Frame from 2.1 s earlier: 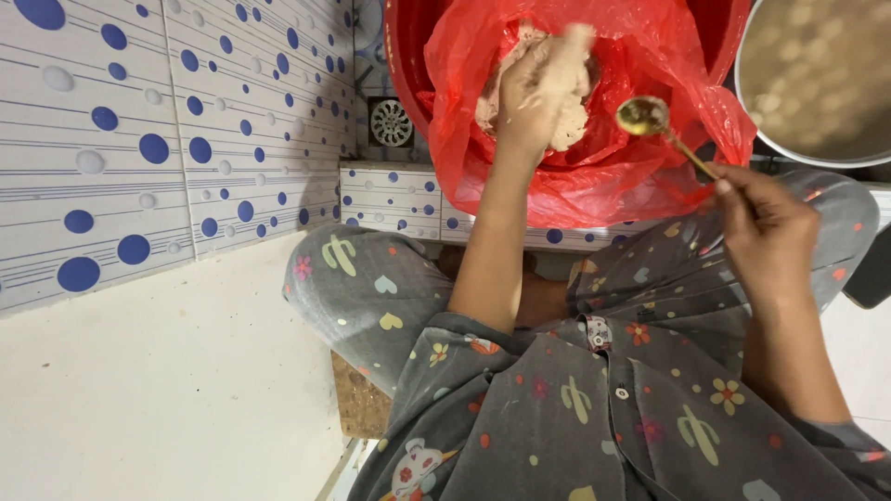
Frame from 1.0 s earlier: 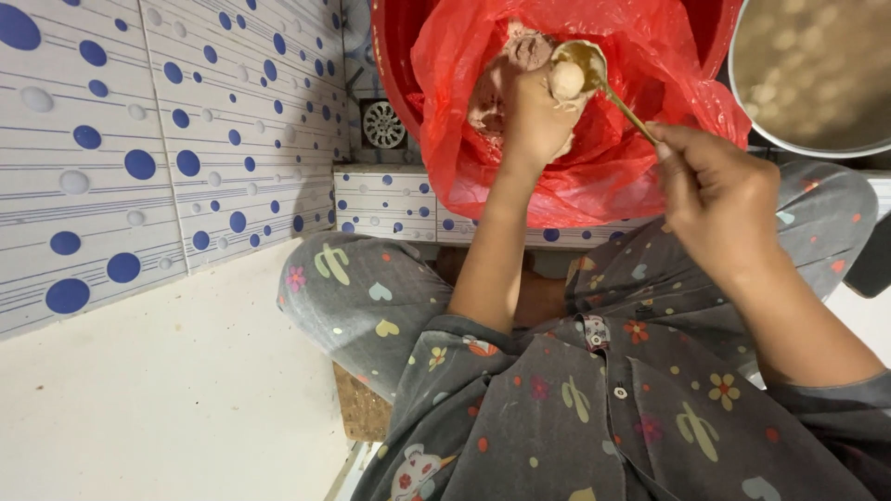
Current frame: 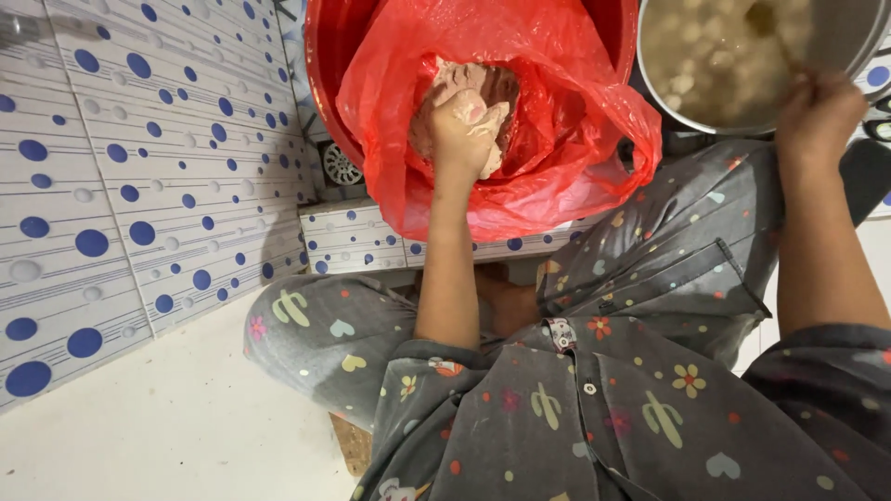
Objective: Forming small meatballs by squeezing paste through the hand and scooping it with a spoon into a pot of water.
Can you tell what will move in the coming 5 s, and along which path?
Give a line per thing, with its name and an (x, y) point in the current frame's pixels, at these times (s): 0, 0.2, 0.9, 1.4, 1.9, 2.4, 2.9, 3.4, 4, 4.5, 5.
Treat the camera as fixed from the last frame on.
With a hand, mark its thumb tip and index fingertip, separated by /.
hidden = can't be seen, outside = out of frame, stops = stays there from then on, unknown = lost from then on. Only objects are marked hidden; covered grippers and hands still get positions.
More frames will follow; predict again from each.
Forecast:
gold spoon: (777, 38) (733, 63) (553, 166) (589, 178) (749, 54) (755, 50) stops
handful of meat paste: (477, 120) (483, 121) (504, 116) (459, 126) (452, 129) (455, 121) (466, 141) (465, 122) (466, 135) (475, 134) (476, 133)
left hand: (505, 105)/(485, 85) (508, 105)/(478, 77) (534, 109)/(527, 96) (464, 99)/(450, 99) (460, 87)/(440, 106) (474, 107)/(462, 98) (499, 102)/(476, 136) (496, 114)/(485, 99) (487, 106)/(477, 111) (504, 119)/(493, 107) (491, 106)/(502, 101)
right hand: (806, 79)/(794, 66) (777, 90)/(793, 72) (590, 184)/(582, 178) (632, 204)/(621, 193) (753, 103)/(748, 92) (759, 99)/(755, 90) stops

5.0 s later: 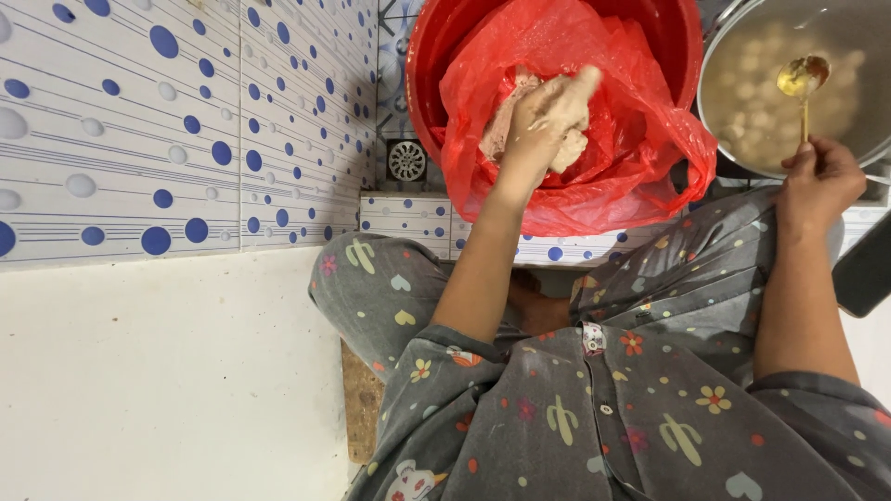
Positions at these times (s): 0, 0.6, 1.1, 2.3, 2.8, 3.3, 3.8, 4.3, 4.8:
gold spoon: (805, 100) (829, 76) (678, 75) (651, 141) (766, 99) (755, 73) (621, 192) (638, 200) (798, 106)
handful of meat paste: (565, 117) (570, 123) (569, 104) (561, 128) (554, 126) (560, 125) (599, 146) (562, 137) (548, 123)
small meatball: (558, 98) (559, 98) hidden (622, 121) (745, 94) hidden hidden hidden hidden
left hand: (586, 92)/(592, 93) (600, 109)/(599, 104) (612, 110)/(596, 78) (560, 133)/(568, 136) (568, 126)/(552, 141) (585, 118)/(570, 118) (621, 142)/(631, 124) (578, 119)/(563, 101) (578, 112)/(554, 111)
right hand: (811, 143)/(807, 138) (828, 135)/(823, 129) (733, 129)/(723, 117) (692, 166)/(686, 166) (787, 129)/(778, 125) (784, 125)/(776, 126) (664, 209)/(653, 204) (696, 215)/(673, 209) (815, 150)/(811, 142)

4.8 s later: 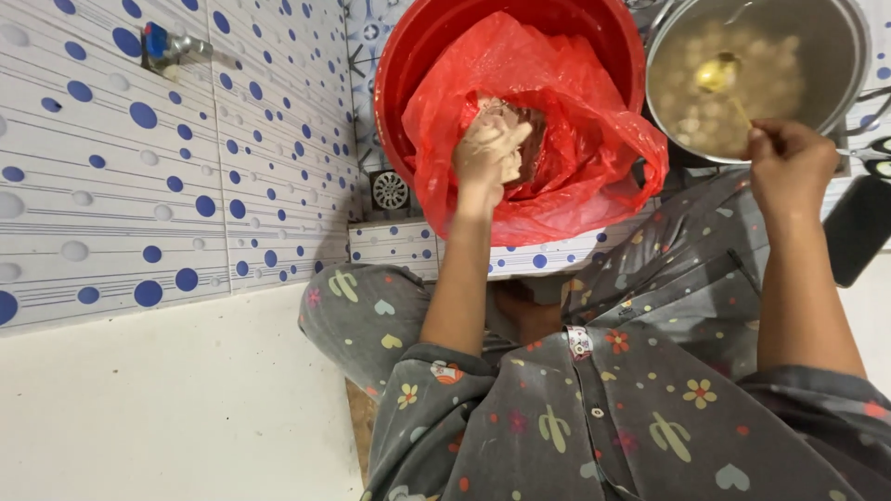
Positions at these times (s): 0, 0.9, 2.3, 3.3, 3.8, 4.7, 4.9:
gold spoon: (731, 93) (729, 103) (729, 102) (749, 87) (605, 92) (545, 145) (551, 161)
handful of meat paste: (498, 139) (503, 140) (512, 135) (512, 135) (521, 140) (520, 156) (513, 156)
small meatball: hidden hidden (507, 118) (513, 126) (516, 131) (520, 142) (526, 155)
left hand: (524, 126)/(501, 128) (530, 134)/(520, 120) (522, 120)/(528, 112) (529, 118)/(525, 126) (551, 140)/(539, 121) (523, 157)/(528, 155) (528, 155)/(528, 155)
right hand: (755, 132)/(750, 124) (744, 139)/(739, 131) (746, 138)/(740, 133) (764, 134)/(758, 129) (662, 133)/(649, 120) (587, 171)/(577, 164) (600, 175)/(594, 173)

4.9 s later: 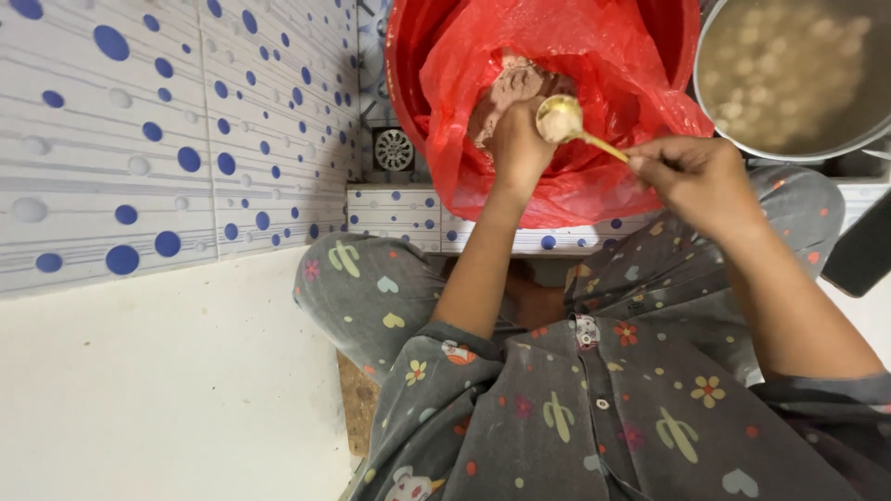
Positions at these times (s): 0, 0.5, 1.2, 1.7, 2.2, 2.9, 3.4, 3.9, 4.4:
gold spoon: (583, 135) (807, 67) (765, 80) (748, 59) (600, 150) (566, 154) (545, 175) (559, 160) (665, 123)
handful of meat paste: (536, 122) (536, 117) (539, 121) (534, 130) (561, 112) (529, 127) (525, 126) (536, 131) (517, 130)
small meatball: (555, 125) (785, 49) hidden hidden hidden hidden hidden hidden hidden
left hand: (552, 123)/(552, 124) (553, 116)/(544, 124) (559, 118)/(547, 126) (574, 113)/(533, 124) (574, 88)/(577, 80) (513, 72)/(523, 93) (489, 96)/(521, 92) (513, 104)/(536, 109) (534, 91)/(524, 102)
right hand: (637, 157)/(629, 154) (831, 96)/(816, 95) (796, 103)/(787, 98) (778, 136)/(771, 137) (632, 175)/(622, 163) (611, 195)/(591, 175) (617, 218)/(591, 196) (622, 194)/(595, 170) (698, 171)/(695, 158)

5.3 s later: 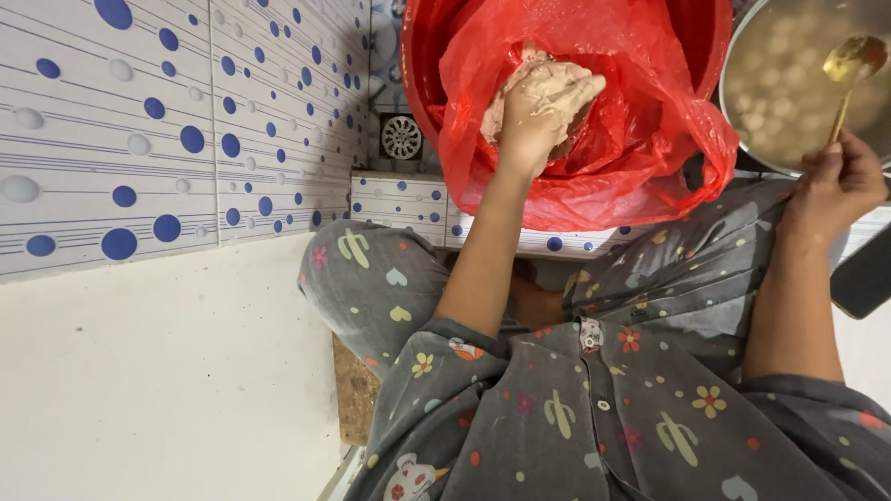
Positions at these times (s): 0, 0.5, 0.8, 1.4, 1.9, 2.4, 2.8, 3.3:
left hand: (591, 91)/(586, 69) (589, 94)/(588, 90) (568, 73)/(580, 79) (589, 94)/(590, 88) (596, 102)/(582, 81) (582, 79)/(584, 68) (599, 96)/(582, 85) (594, 95)/(586, 65)

